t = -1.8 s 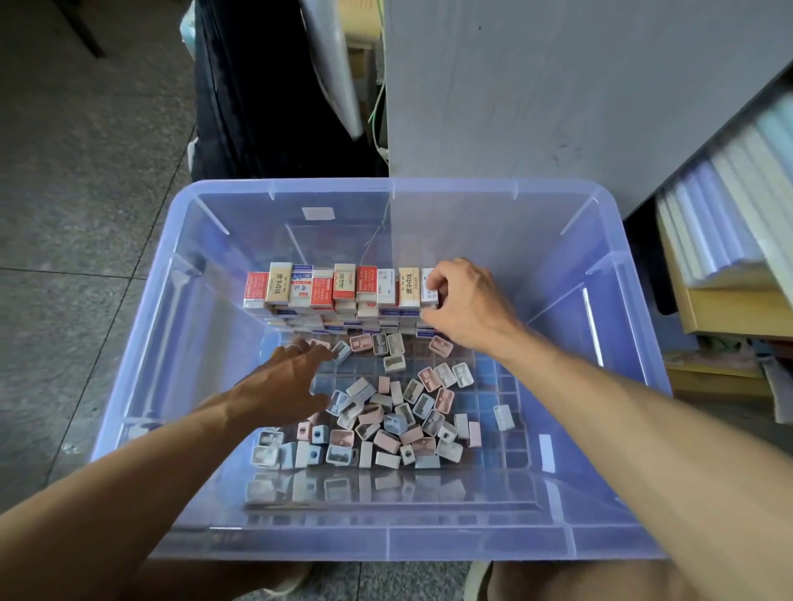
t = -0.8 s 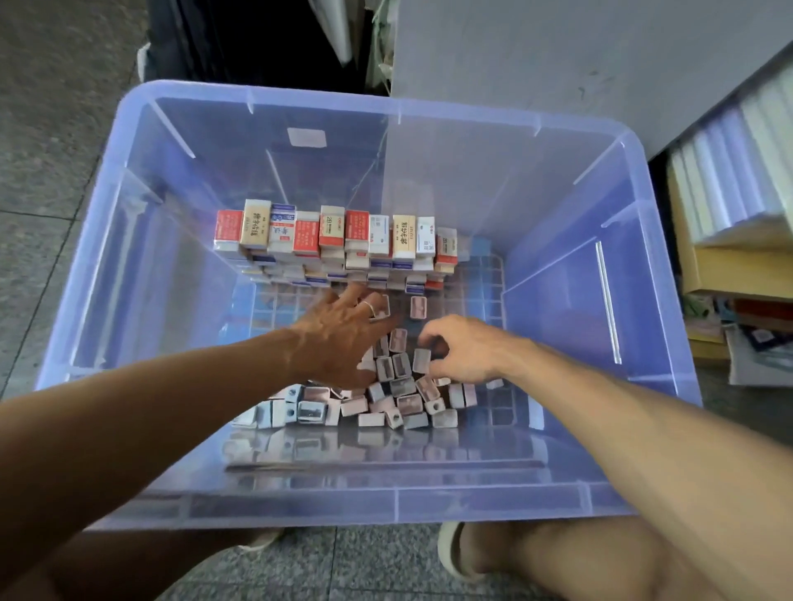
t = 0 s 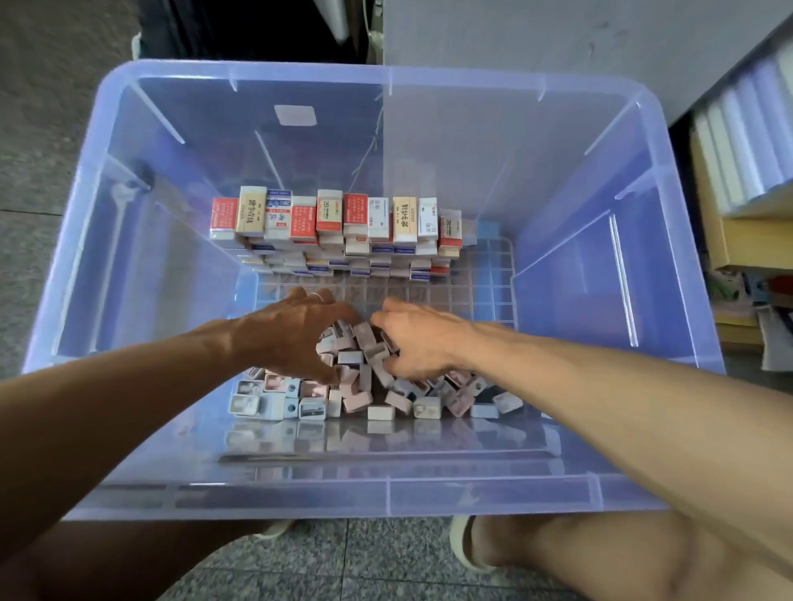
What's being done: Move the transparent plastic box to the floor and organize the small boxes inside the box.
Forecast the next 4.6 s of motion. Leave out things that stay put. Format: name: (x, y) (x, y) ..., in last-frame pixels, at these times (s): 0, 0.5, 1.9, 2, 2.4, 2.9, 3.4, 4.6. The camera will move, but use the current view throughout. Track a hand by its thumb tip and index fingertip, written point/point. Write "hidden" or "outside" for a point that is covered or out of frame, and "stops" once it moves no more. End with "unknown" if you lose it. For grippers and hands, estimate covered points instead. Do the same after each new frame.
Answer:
translucent purple plastic bin: (378, 304) (378, 304) (378, 304) (378, 304) (378, 304) (378, 304) (378, 304) (391, 280)
pile of small pastel pencil sharpeners: (369, 372) (386, 378) (371, 379) (382, 383) (398, 377) stops
left hand: (345, 375)/(366, 310) (375, 367)/(384, 304) (331, 385)/(335, 349) (337, 393)/(345, 353) (351, 364)/(355, 336) (318, 335)/(333, 319) (282, 307)/(319, 314) (381, 423)/(281, 510)
right hand: (395, 363)/(376, 319) (481, 284)/(474, 234) (382, 375)/(371, 318) (391, 372)/(375, 330) (397, 352)/(383, 315) (417, 279)/(414, 286) (471, 12)/(457, 38) (248, 105)/(257, 111)

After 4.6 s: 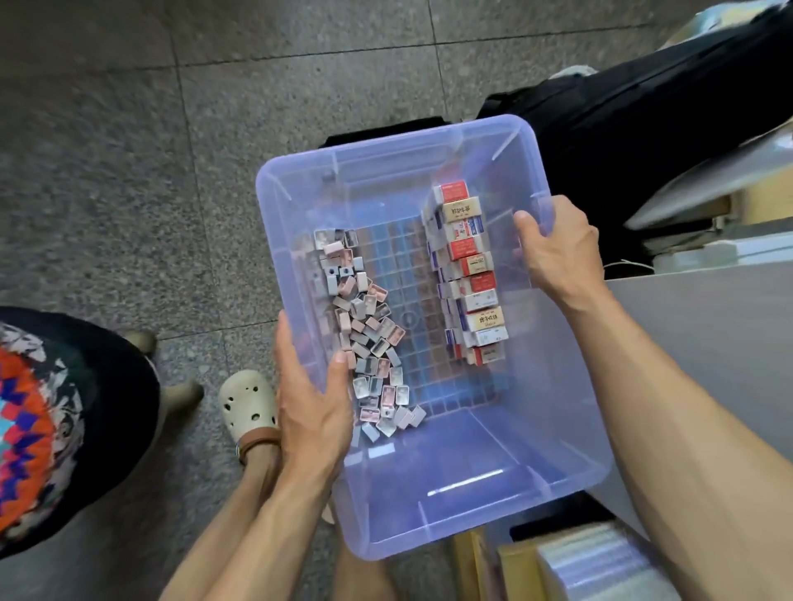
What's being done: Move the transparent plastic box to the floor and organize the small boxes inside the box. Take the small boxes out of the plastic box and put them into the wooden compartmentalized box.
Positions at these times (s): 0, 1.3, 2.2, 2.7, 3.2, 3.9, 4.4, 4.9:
translucent purple plastic bin: (428, 328) outside outside outside outside outside stops
pile of small pastel pencil sharpeners: (369, 335) (369, 335) (369, 335) (369, 335) (369, 335) (369, 335) (369, 335) outside
left hand: (338, 349)/(281, 307) outside outside outside outside outside outside outside
right hand: (517, 208)/(523, 205) outside outside outside outside outside outside outside

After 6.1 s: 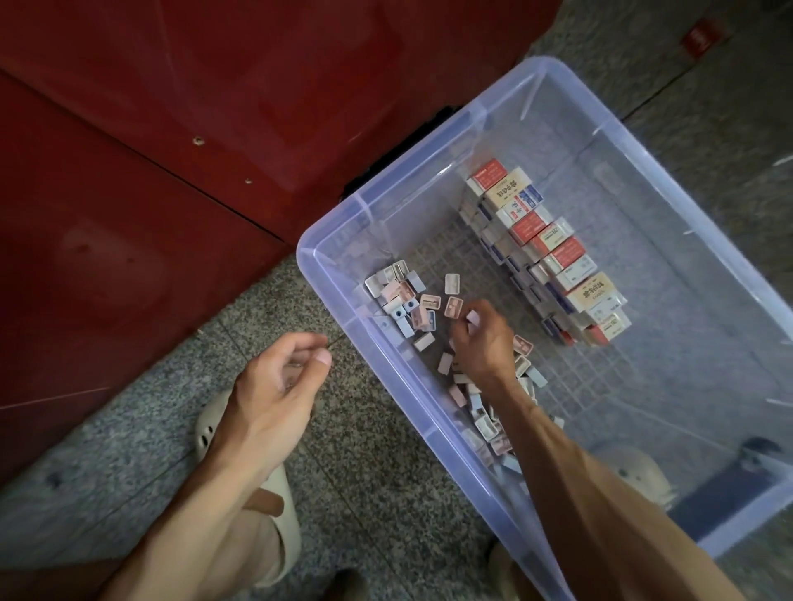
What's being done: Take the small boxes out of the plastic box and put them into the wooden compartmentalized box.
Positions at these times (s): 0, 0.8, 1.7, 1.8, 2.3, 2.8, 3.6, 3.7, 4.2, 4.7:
handful of small pastel pencil sharpeners: (475, 322) outside hidden hidden hidden hidden hidden hidden hidden hidden

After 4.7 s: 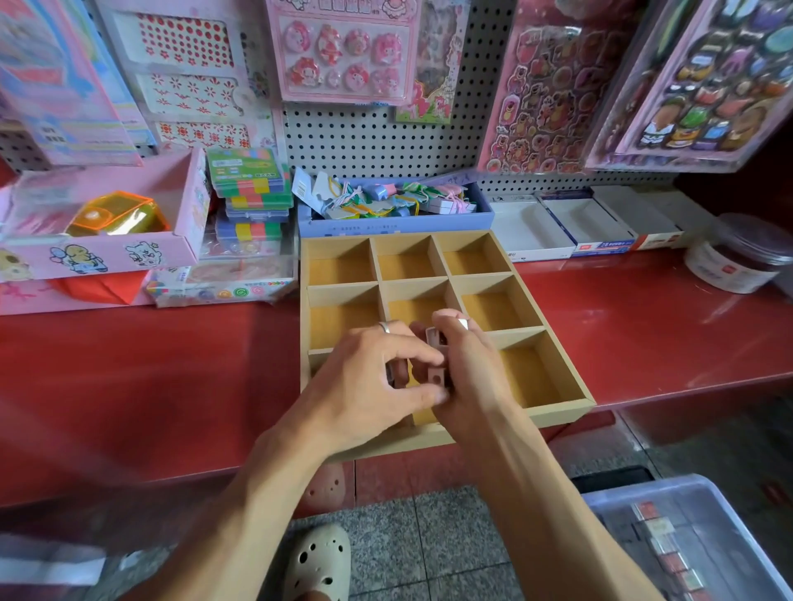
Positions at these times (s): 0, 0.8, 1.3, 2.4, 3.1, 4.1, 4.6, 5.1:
handful of small pastel pencil sharpeners: (436, 354) (473, 371) (456, 368) (412, 355) (408, 370) (454, 365) (421, 371) (428, 368)
small pink pencil sharpener: (436, 377) (342, 384) (347, 378) (345, 380) (345, 380) (345, 380) hidden hidden
small pink pencil sharpener: hidden hidden hidden (384, 333) (360, 340) (327, 377) hidden hidden
small white pencil sharpener: hidden hidden hidden hidden hidden hidden (403, 358) (376, 353)
left hand: (446, 392)/(449, 358) (352, 389)/(370, 368) (359, 375)/(360, 361) (374, 334)/(364, 319) (360, 360)/(368, 337) (333, 375)/(333, 379) (402, 360)/(405, 347) (383, 362)/(380, 354)
right hand: (431, 322)/(427, 316) (468, 334)/(467, 331) (450, 328)/(447, 328) (382, 336)/(378, 348) (380, 341)/(368, 360) (440, 326)/(425, 340) (404, 333)/(384, 351) (405, 334)/(385, 352)

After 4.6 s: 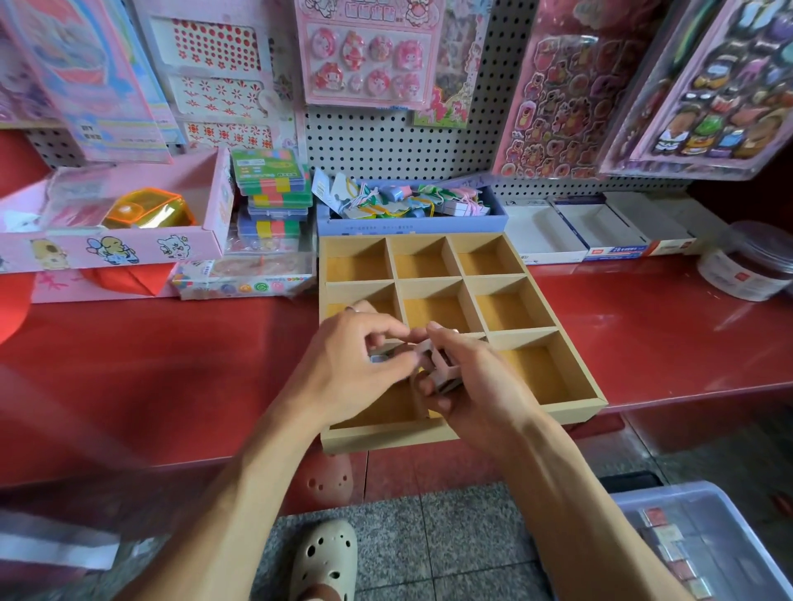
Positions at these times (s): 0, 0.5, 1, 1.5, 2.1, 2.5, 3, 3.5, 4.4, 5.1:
handful of small pastel pencil sharpeners: (437, 366) (445, 362) (483, 369) (494, 366) (491, 368) (498, 370) (467, 369) (448, 374) (470, 365) hidden
small white pencil sharpener: (421, 351) (396, 345) (390, 382) (395, 384) (400, 386) (399, 399) (403, 391) stops
small pink pencil sharpener: hidden hidden hidden (493, 359) (490, 359) (497, 358) (463, 364) (426, 342) (381, 389) (383, 390)
small white pencil sharpener: hidden hidden hidden hidden hidden hidden hidden hidden (458, 351) (421, 366)
small pale blue pencil sharpener: hidden hidden hidden hidden hidden hidden hidden hidden (482, 378) (467, 373)
left hand: (420, 353)/(423, 341) (401, 355)/(399, 347) (398, 392)/(407, 367) (410, 400)/(407, 368) (410, 378)/(401, 375) (404, 400)/(397, 390) (417, 361)/(424, 353) (415, 330)/(431, 350) (375, 386)/(383, 370) (430, 392)/(435, 363)
right hand: (421, 328)/(402, 345) (423, 329)/(403, 346) (457, 331)/(456, 338) (487, 316)/(459, 342) (482, 323)/(458, 345) (495, 323)/(468, 346) (466, 322)/(441, 339) (438, 325)/(426, 351) (455, 346)/(444, 338) (419, 356)/(429, 360)

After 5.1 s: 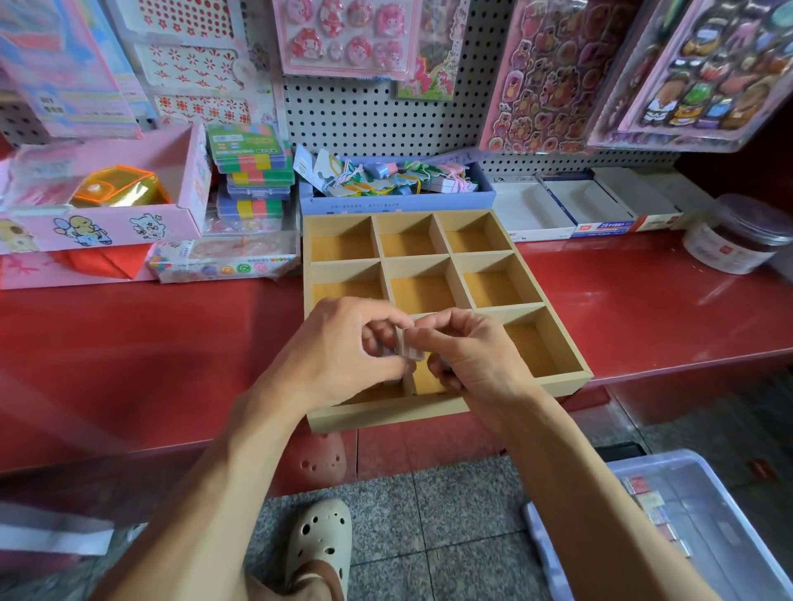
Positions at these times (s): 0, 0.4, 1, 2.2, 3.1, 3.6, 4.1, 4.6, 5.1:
small white pencil sharpener: (408, 343) (350, 371) (351, 372) hidden (353, 376) (353, 376) (353, 376) (353, 376) hidden
small pale blue pencil sharpener: (454, 349) (446, 347) (446, 338) (396, 349) (333, 374) (334, 379) (335, 385) (335, 385) hidden
left hand: (416, 368)/(421, 339) (354, 386)/(356, 364) (360, 377)/(365, 346) (406, 375)/(409, 340) (341, 379)/(347, 342) (362, 370)/(366, 354) (541, 516)/(551, 502) outside (643, 542)/(614, 520)
right hand: (406, 333)/(416, 336) (446, 352)/(430, 323) (437, 338)/(429, 315) (396, 343)/(397, 356) (508, 343)/(494, 339) (557, 361)/(542, 349) outside outside outside/(656, 598)

